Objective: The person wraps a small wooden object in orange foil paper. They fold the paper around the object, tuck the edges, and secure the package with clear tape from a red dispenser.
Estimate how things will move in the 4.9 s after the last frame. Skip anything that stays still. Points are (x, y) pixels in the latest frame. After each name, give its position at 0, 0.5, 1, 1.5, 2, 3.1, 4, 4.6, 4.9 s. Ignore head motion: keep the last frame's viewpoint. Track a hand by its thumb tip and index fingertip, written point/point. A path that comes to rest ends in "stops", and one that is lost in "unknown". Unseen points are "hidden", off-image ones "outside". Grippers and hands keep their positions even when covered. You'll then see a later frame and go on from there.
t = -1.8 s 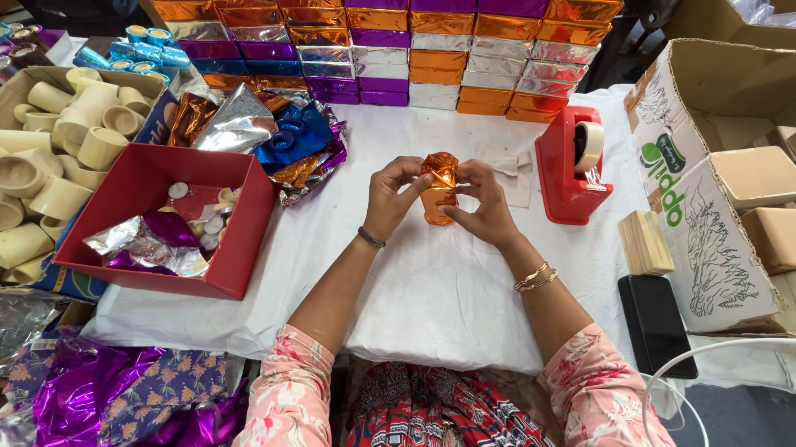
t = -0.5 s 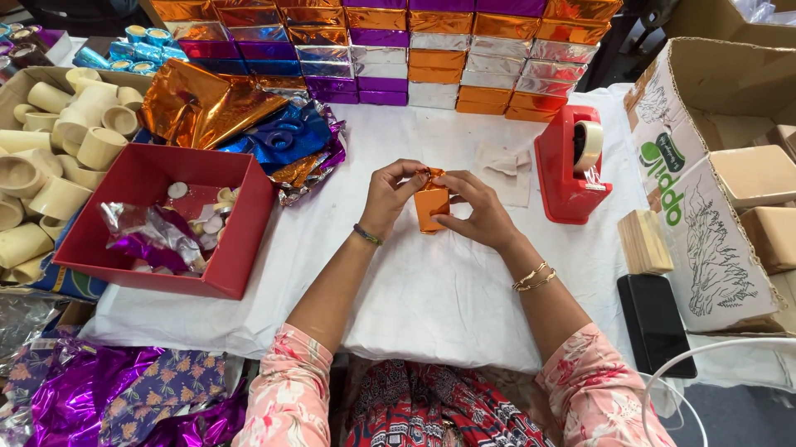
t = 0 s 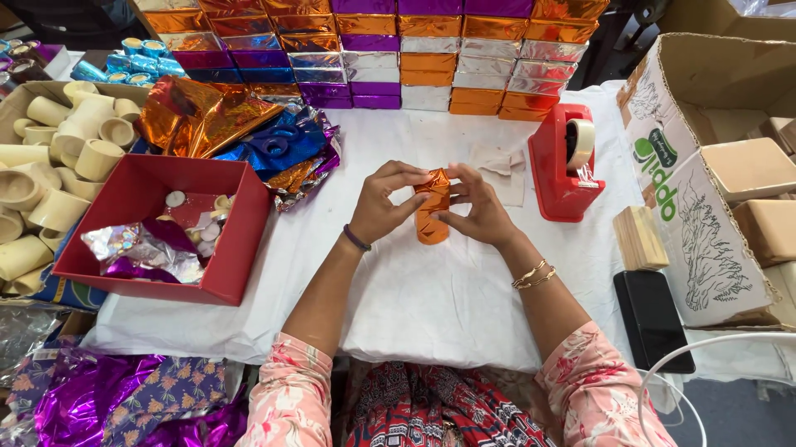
wooden block wrapped in orange foil: (433, 206) (437, 199) (439, 175) (420, 168) stops
left hand: (426, 197)/(429, 177) (435, 198)/(437, 172) (434, 192)/(438, 181) (416, 185)/(425, 175) stops
right hand: (435, 218)/(446, 170) (444, 205)/(449, 178) (450, 192)/(463, 162) (589, 170)/(596, 176) (598, 162)/(601, 164) (601, 136)/(607, 130) (600, 177)/(612, 161) (593, 172)/(617, 155) (603, 174)/(630, 165)

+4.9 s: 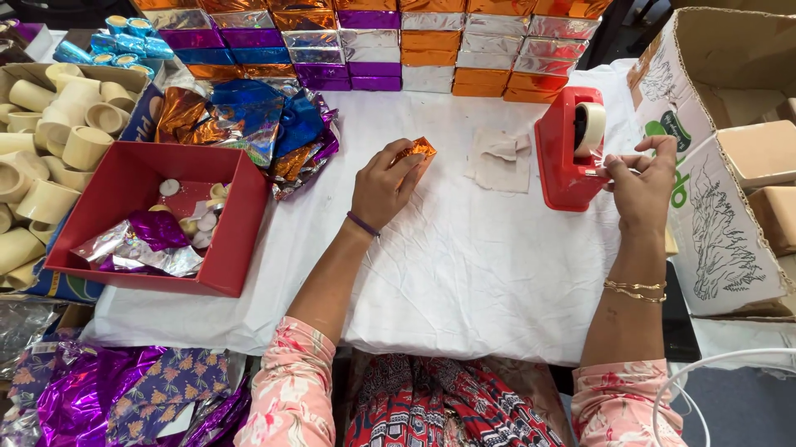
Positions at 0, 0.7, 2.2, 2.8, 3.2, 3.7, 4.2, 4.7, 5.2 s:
wooden block wrapped in orange foil: (418, 154) (418, 154) (430, 154) (440, 156) (443, 175) (442, 177) (458, 157) (445, 158) (436, 173)
left hand: (417, 167)/(420, 155) (417, 167)/(421, 155) (427, 168)/(431, 157) (433, 176)/(440, 165) (440, 181)/(435, 169) (442, 181)/(431, 160) (421, 165)/(399, 144) (415, 175)/(412, 136) (419, 165)/(418, 153)
right hand: (610, 157)/(638, 146) (615, 175)/(652, 152) (488, 190)/(508, 164) (450, 164)/(477, 150) (450, 172)/(480, 157) (447, 198)/(451, 141) (465, 167)/(506, 116) (455, 174)/(463, 148) (452, 187)/(447, 160)

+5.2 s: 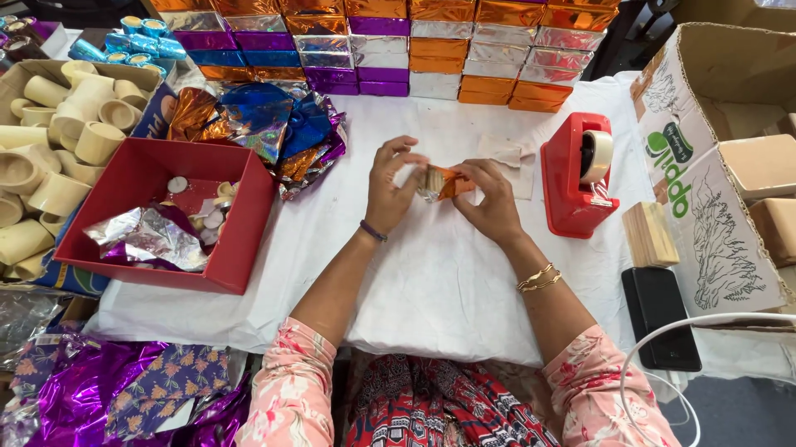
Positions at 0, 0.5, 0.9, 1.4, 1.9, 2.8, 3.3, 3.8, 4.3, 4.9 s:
left hand: (426, 174)/(426, 162) (441, 186)/(438, 174) (419, 175)/(435, 164) (442, 189)/(444, 170) (452, 196)/(423, 143) (425, 180)/(432, 164) (444, 198)/(431, 160) (433, 181)/(440, 172) (436, 181)/(440, 167) (441, 193)/(443, 177)
right hand: (458, 196)/(454, 169) (453, 191)/(473, 161) (455, 192)/(465, 167) (455, 194)/(458, 169) stops

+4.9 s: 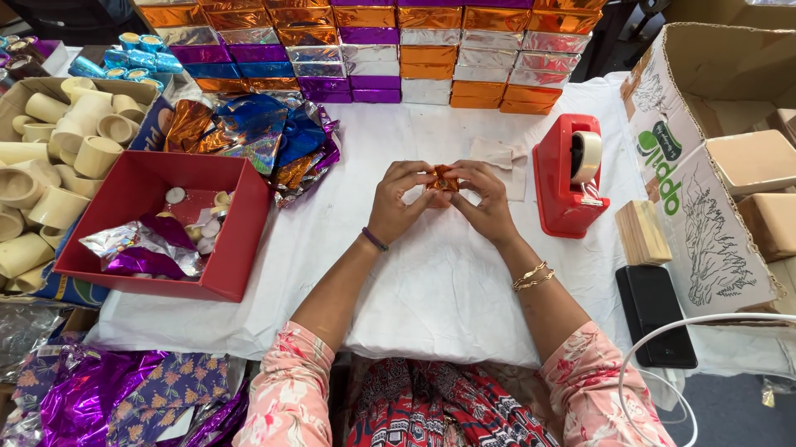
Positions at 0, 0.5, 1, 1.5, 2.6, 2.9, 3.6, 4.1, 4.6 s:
red tape dispenser: (570, 176) (570, 176) (570, 176) (570, 176) (570, 176) (570, 176) (573, 176) (594, 131) (583, 137)
left hand: (434, 193)/(436, 177) (434, 186)/(424, 159) (431, 190)/(433, 179) (432, 189)/(436, 158) (442, 194)/(442, 177) (440, 191)/(444, 177) (428, 182)/(435, 170) (430, 186)/(436, 172) (437, 196)/(441, 176)
right hand: (448, 194)/(448, 173) (448, 197)/(462, 176) (447, 194)/(449, 180) (452, 190)/(448, 171) (451, 188)/(446, 177) (452, 186)/(450, 181) (564, 199)/(642, 154) (600, 132)/(638, 118) (608, 142)/(619, 150)

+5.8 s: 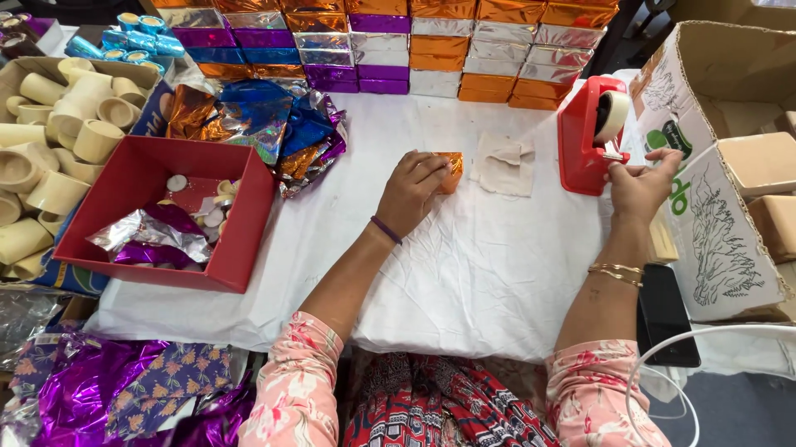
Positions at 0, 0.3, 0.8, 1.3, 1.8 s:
wooden block wrapped in orange foil: (448, 171) (441, 165) (438, 162) stops
left hand: (440, 185)/(448, 166) (435, 183)/(445, 164) (436, 166)/(434, 150) (438, 168)/(438, 153) (434, 167)/(427, 143)
right hand: (615, 163)/(649, 154) (602, 181)/(627, 167) (461, 157)/(484, 144) (449, 154)/(478, 148) (450, 170)/(460, 161)

